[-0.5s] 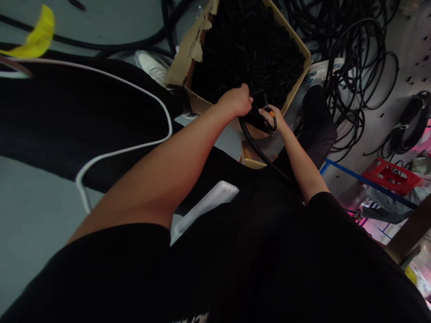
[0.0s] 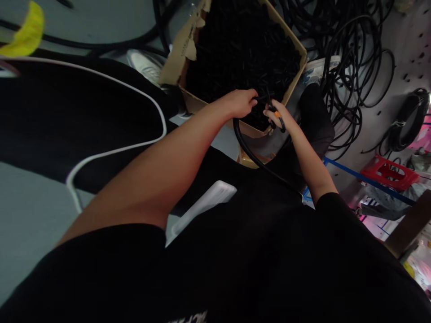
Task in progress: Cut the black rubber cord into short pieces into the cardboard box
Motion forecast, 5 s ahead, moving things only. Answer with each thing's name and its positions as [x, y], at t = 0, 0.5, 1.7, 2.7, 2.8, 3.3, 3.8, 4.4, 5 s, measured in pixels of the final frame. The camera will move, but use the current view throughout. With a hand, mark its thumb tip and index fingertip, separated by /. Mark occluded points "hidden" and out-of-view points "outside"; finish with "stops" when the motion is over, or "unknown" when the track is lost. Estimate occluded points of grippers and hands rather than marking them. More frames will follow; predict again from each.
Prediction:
black scissors with orange patch: [273, 113] hidden [277, 114] [265, 113] [263, 114] [271, 114] [264, 112] [271, 118] [265, 113]
long black rubber cord: [244, 146] [246, 141] [243, 149] [245, 144] [245, 143] [242, 144] [250, 139] [244, 143] [251, 141]
left hand: [260, 107]/[260, 100] [254, 114]/[244, 102] [261, 105]/[262, 100] [247, 108]/[245, 100] [246, 107]/[243, 99] [265, 108]/[262, 111] [256, 113]/[251, 103] [264, 105]/[260, 103] [260, 115]/[258, 111]

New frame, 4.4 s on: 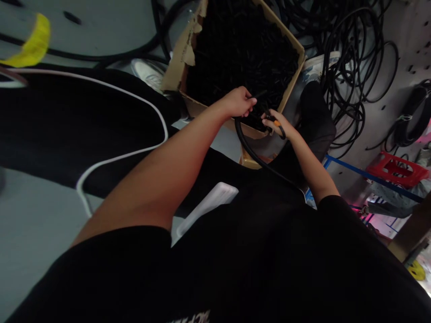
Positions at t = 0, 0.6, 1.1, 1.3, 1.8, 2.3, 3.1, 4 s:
black scissors with orange patch: [271, 118] [265, 113] [267, 114] [273, 114] [265, 112] [261, 117] [263, 108] [263, 112]
left hand: [263, 105]/[259, 104] [259, 116]/[258, 112] [254, 106]/[249, 99] [259, 109]/[257, 105] [256, 119]/[247, 109] [242, 108]/[238, 100] [243, 115]/[236, 103] [252, 120]/[243, 111]
right hand: [254, 119]/[263, 119] [250, 113]/[262, 116] [248, 112]/[258, 114] [253, 113]/[259, 112] [251, 110]/[259, 113] [243, 114]/[254, 117] [240, 104]/[254, 110] [248, 110]/[261, 113]

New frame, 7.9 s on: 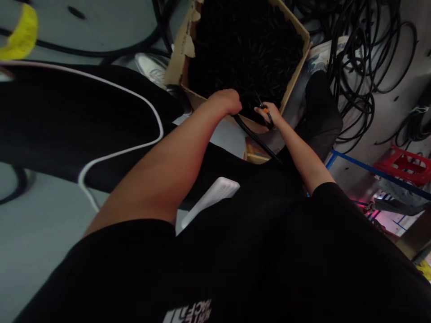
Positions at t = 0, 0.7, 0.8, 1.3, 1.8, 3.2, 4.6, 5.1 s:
black scissors with orange patch: [263, 109] [269, 107] [269, 105] [273, 123] [284, 109] hidden hidden [267, 112]
long black rubber cord: [248, 132] [236, 138] [237, 138] [248, 129] [255, 136] hidden hidden [246, 138]
black smartphone: hidden hidden hidden hidden hidden outside outside [322, 150]
left hand: [249, 112]/[237, 102] [260, 101]/[261, 98] [257, 99]/[257, 99] [248, 87]/[251, 86] [275, 112]/[270, 105] unknown
right hand: [248, 106]/[261, 110] [255, 108]/[264, 108] [255, 106]/[266, 106] [254, 117]/[265, 123] [271, 94]/[272, 103] [372, 198]/[382, 179] [413, 250]/outside [307, 156]/[321, 145]

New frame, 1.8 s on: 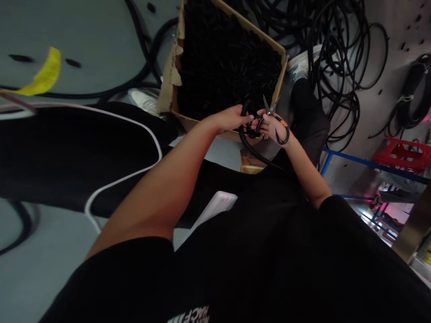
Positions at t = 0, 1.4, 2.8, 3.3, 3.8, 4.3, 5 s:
black scissors with orange patch: [271, 118] hidden hidden [255, 122] [250, 134] [250, 131] [251, 125]
long black rubber cord: [247, 146] hidden hidden [238, 150] [232, 162] stops
black smartphone: hidden outside outside [315, 150] [308, 149] [310, 152] [313, 154]
right hand: [256, 105]/[259, 113] [366, 190]/[372, 170] [418, 235]/outside [301, 158]/[314, 145] [296, 157]/[310, 143] [302, 158]/[306, 146] [305, 160]/[308, 147]

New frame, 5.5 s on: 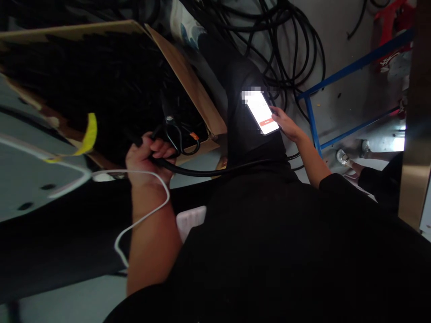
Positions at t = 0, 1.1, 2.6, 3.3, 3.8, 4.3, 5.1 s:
black scissors with orange patch: [174, 127] [178, 115] [186, 120] [210, 133] [210, 142] [204, 147] [216, 152]
long black rubber cord: [189, 172] [191, 166] [198, 162] [209, 155] [219, 160] [217, 160] [242, 156]
black smartphone: [261, 111] [263, 111] [258, 106] outside [427, 105] outside outside
left hand: [151, 124]/[147, 137] [160, 134]/[147, 132] [168, 131]/[159, 129] [205, 133]/[198, 131] [222, 140]/[197, 135] [213, 145]/[197, 139] [221, 149]/[216, 144]
right hand: [259, 111]/[260, 106] [261, 107]/[261, 106] [255, 128]/[267, 102] [377, 122]/outside [408, 116]/outside [417, 115]/outside [417, 98]/outside

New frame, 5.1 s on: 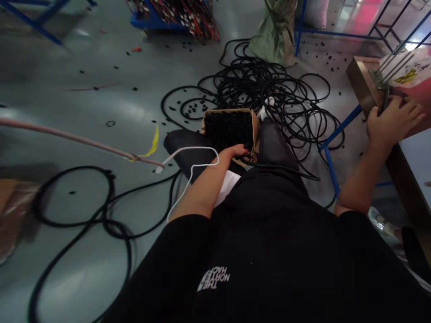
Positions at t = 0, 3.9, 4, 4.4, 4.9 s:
black scissors with orange patch: [249, 156] [231, 164] [232, 164] [235, 163] [237, 166]
long black rubber cord: [263, 166] [284, 174] [283, 174] [277, 172] [259, 181]
left hand: [252, 155]/[251, 152] [233, 167]/[235, 168] unknown
right hand: [374, 110]/[391, 101] [304, 89]/[310, 77] [300, 97]/[303, 86] [285, 119]/[285, 109] [284, 121]/[286, 116]

